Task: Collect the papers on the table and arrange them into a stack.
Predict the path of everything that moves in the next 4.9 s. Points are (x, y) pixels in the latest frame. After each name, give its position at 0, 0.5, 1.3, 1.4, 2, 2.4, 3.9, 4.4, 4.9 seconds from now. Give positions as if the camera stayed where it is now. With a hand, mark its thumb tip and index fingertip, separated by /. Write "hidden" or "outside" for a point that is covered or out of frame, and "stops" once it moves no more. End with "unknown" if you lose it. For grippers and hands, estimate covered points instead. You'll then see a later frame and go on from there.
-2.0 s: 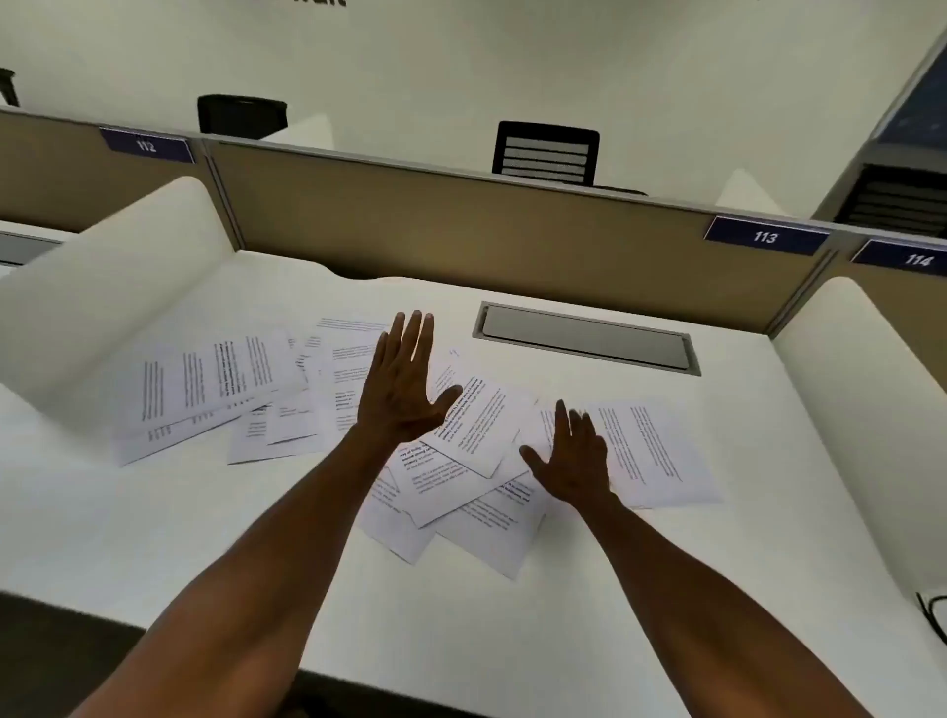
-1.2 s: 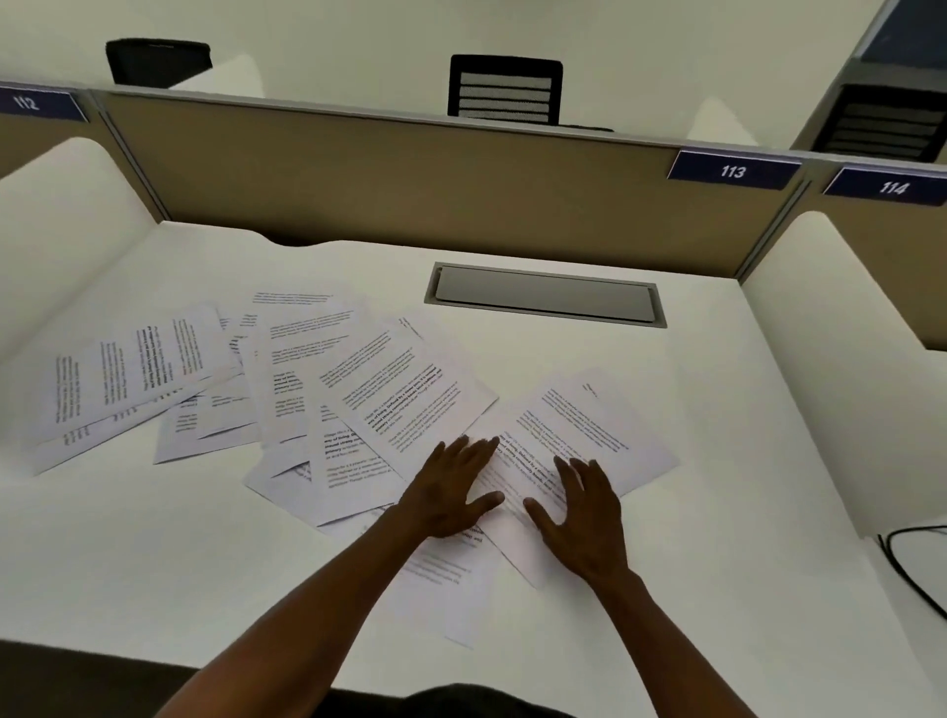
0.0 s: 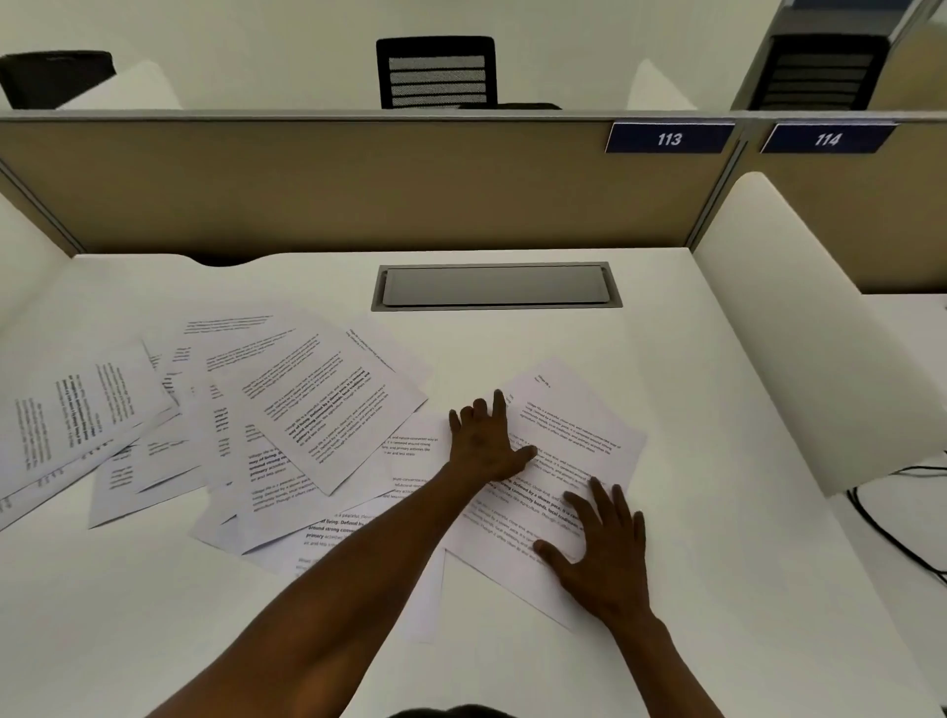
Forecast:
stack of printed papers: (547, 481) (535, 476) (592, 402) (574, 402) (549, 456) (538, 452) stops
bunch of printed sheets: (323, 400) (323, 400) (323, 400) (323, 400) (323, 400) (323, 400) (290, 411) (393, 472) (409, 469)
left hand: (535, 449)/(495, 389) (532, 428)/(479, 375) (532, 356)/(541, 355) (507, 356)/(523, 363) (454, 626)/(430, 525) (447, 634)/(417, 529) (340, 480)/(341, 447) (373, 572)/(392, 558) (325, 498)/(294, 471)
right hand: (538, 540)/(567, 493) (532, 532)/(559, 487) (621, 462)/(644, 443) (619, 462)/(624, 441) (598, 457)/(610, 429) (473, 502)/(494, 465) (444, 489)/(445, 445) (472, 405)/(433, 431) (453, 465)/(453, 436)

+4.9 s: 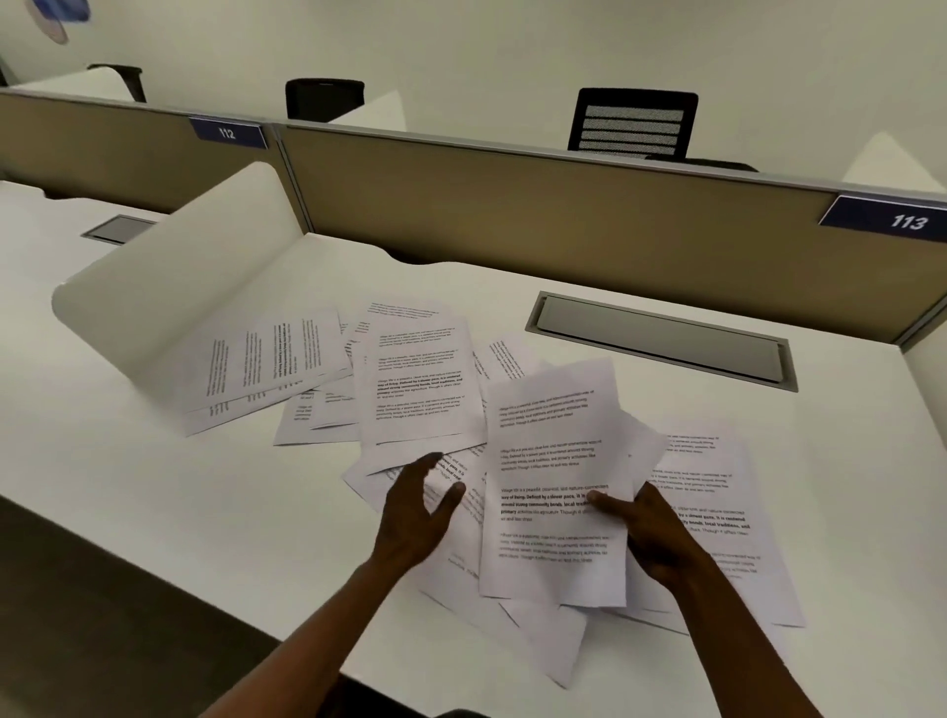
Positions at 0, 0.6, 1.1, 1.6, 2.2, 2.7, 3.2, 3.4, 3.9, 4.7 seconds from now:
stack of printed papers: (710, 518) (710, 518) (689, 530) (672, 539) (652, 546) (652, 533) stops
bunch of printed sheets: (555, 486) (546, 498) (657, 499) (667, 511) (646, 524) stops
bunch of printed sheets: (422, 385) (422, 385) (422, 385) (422, 385) (422, 385) (422, 374) (413, 372) (411, 368) (414, 387) (428, 377)
left hand: (464, 486)/(441, 453) (493, 465)/(497, 455) (610, 485)/(600, 450) (640, 487)/(599, 463) (597, 508)/(560, 456) (433, 425)/(392, 403) (393, 423)/(350, 412) (387, 415)/(373, 409) (397, 443)/(373, 432) (401, 407)/(392, 393)
right hand: (586, 498)/(588, 470) (608, 505)/(623, 466) (719, 509)/(727, 460) (699, 504)/(759, 496) (679, 524)/(707, 489) (601, 499)/(621, 462) (528, 524)/(541, 477) stops

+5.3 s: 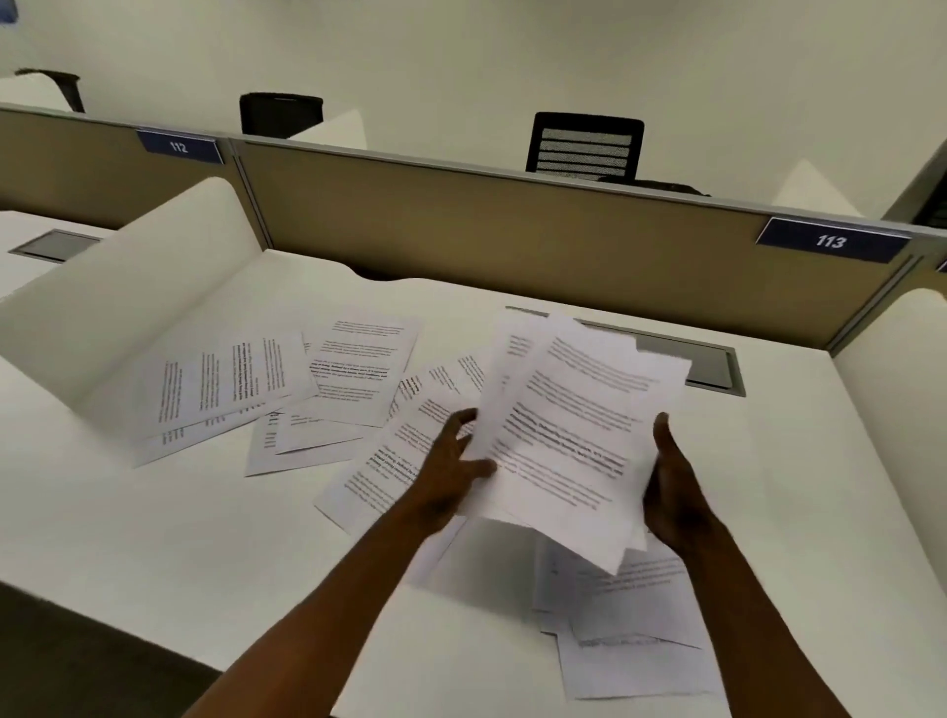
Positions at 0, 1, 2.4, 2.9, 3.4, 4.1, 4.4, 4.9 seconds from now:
bunch of printed sheets: (570, 437) (632, 532) (672, 523) (672, 523) (672, 523) (672, 523) (672, 523) hidden
printed paper sheet: (392, 466) (420, 462) (550, 504) (535, 504) (488, 499) (574, 484) (575, 477) (636, 518)
printed paper sheet: (451, 379) (451, 379) (424, 421) (438, 414) (551, 488) (507, 532) (530, 527) (642, 516)
left hand: (499, 468)/(486, 417) (464, 511)/(438, 466) (424, 484)/(415, 451) (436, 459)/(420, 424) (581, 566)/(561, 512) (521, 556)/(506, 512) (521, 553)/(519, 505) (555, 564)/(527, 506)
right hand: (647, 418)/(609, 416) (661, 509)/(710, 469) (592, 491)/(615, 461) (578, 500)/(614, 460) (606, 458)/(581, 467) (561, 504)/(592, 468) (579, 513)/(610, 460) (704, 519)/(708, 486)

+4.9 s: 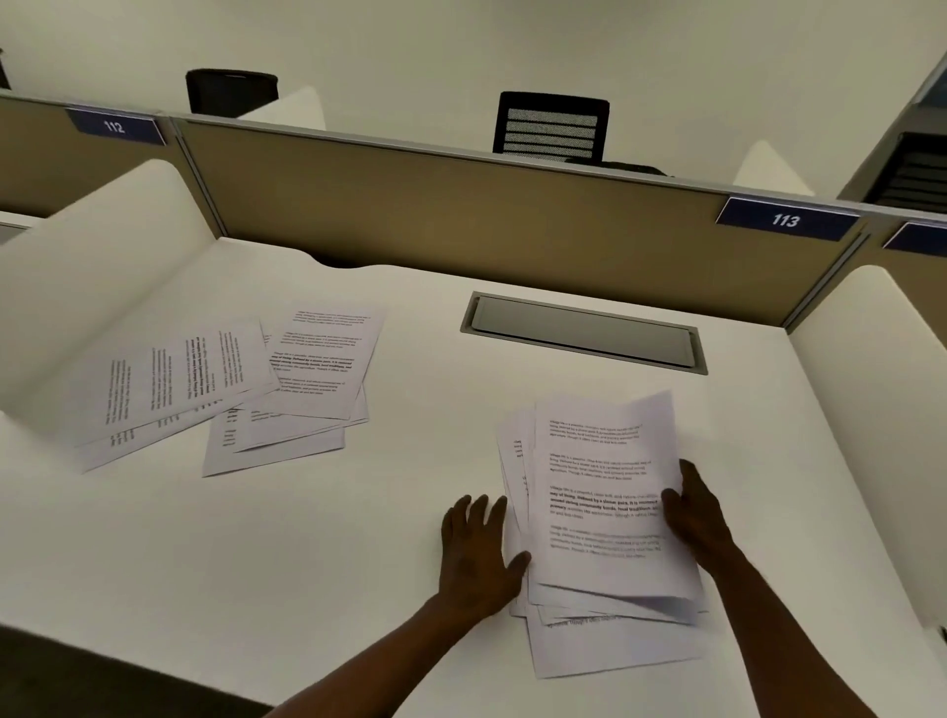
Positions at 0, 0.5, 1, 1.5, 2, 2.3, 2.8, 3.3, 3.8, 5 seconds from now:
stack of printed papers: (607, 533) (592, 521) (578, 524) (542, 515) (482, 507) (472, 502) (465, 476) stops
printed paper sheet: (610, 496) (592, 507) (578, 513) (541, 504) (482, 497) (472, 491) (476, 472) stops
bunch of printed sheets: (175, 382) (175, 382) (175, 382) (175, 382) (175, 382) (175, 382) (175, 382) (175, 382) (166, 374) (218, 407)
left hand: (524, 548)/(496, 493) (544, 520)/(504, 483) (552, 494)/(531, 487) (506, 478)/(484, 448) (441, 498)/(419, 436) (426, 488)/(375, 429) (300, 471)/(275, 435) (183, 435)/(158, 409) (171, 443)/(161, 409) (231, 427)/(224, 400)
right hand: (668, 496)/(672, 464) (616, 506)/(669, 483) (604, 517)/(640, 484) (561, 517)/(596, 481) (496, 510)/(525, 472) (486, 507)/(518, 469) (361, 468)/(388, 426) (247, 414)/(280, 383) (211, 374)/(259, 363) (377, 410)/(371, 421)

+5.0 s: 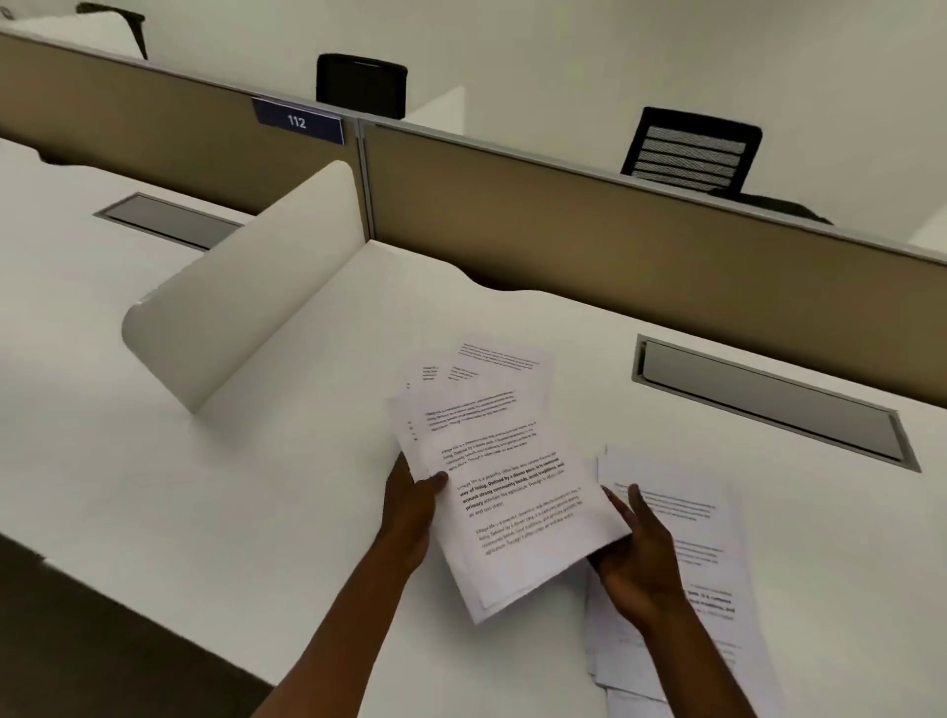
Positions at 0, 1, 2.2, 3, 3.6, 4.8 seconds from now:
stack of printed papers: (688, 577) (704, 600) (693, 608) stops
bunch of printed sheets: (503, 486) (753, 604) (716, 648) (716, 648) (716, 648) hidden
bunch of printed sheets: (496, 364) (496, 364) (509, 443) (500, 466) (596, 459) (683, 577)
printed paper sheet: (443, 491) (443, 491) (463, 527) (480, 503) (477, 473) (535, 458)
left hand: (449, 478)/(433, 442) (658, 572)/(619, 509) (469, 524)/(454, 489) (466, 506)/(437, 471) (450, 515)/(423, 479) (534, 459)/(536, 428)
right hand: (618, 489)/(589, 490) (743, 606)/(765, 583) (523, 481)/(577, 454) (529, 474)/(569, 456) (630, 484)/(646, 455) (745, 570)/(779, 554)

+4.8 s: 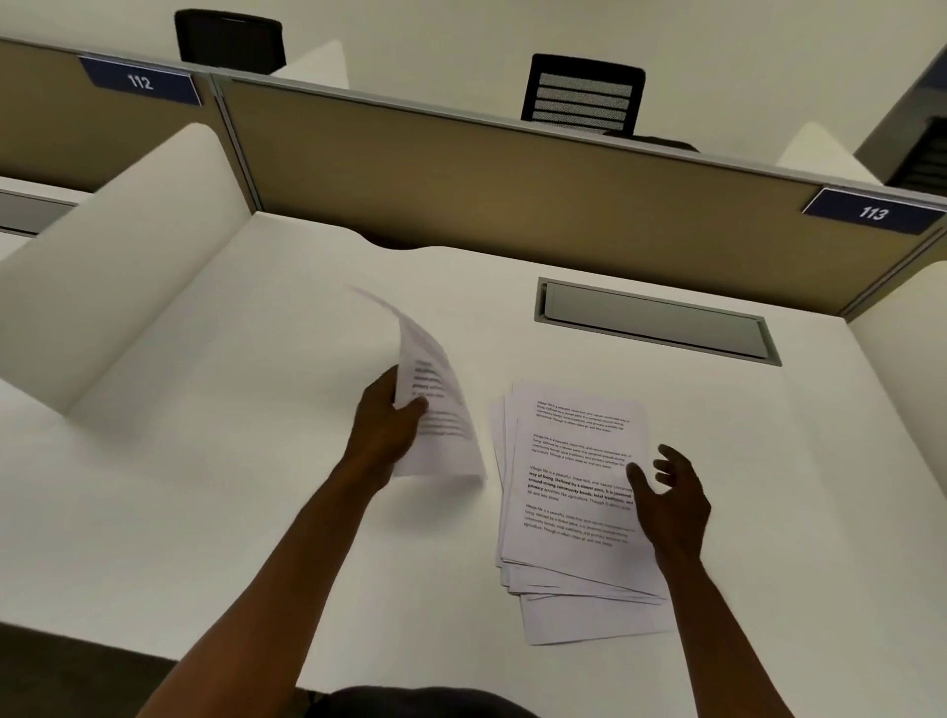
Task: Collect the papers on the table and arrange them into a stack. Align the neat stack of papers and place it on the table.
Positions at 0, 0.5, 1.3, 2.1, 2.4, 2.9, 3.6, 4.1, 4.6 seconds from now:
stack of printed papers: (577, 496) (577, 496) (593, 494) (592, 503) (590, 501) (581, 478) (514, 406) (515, 393) (510, 416)
printed paper sheet: (429, 400) (606, 445) (589, 485) (584, 492) (582, 492) (571, 476) (506, 403) (506, 390) (502, 414)
left hand: (423, 399)/(423, 370) (553, 456)/(555, 417) (550, 481)/(498, 453) (553, 466)/(529, 445) (550, 463)/(518, 433) (537, 454)/(535, 439) (460, 413)/(454, 383) (451, 409)/(446, 371) (449, 416)/(430, 378)
right hand: (629, 468)/(657, 449) (689, 433)/(651, 428) (613, 476)/(658, 463) (605, 499)/(644, 468) (604, 499)/(644, 468) (603, 471)/(648, 449) (536, 431)/(546, 406) (553, 418)/(564, 387) (555, 425)/(564, 395)

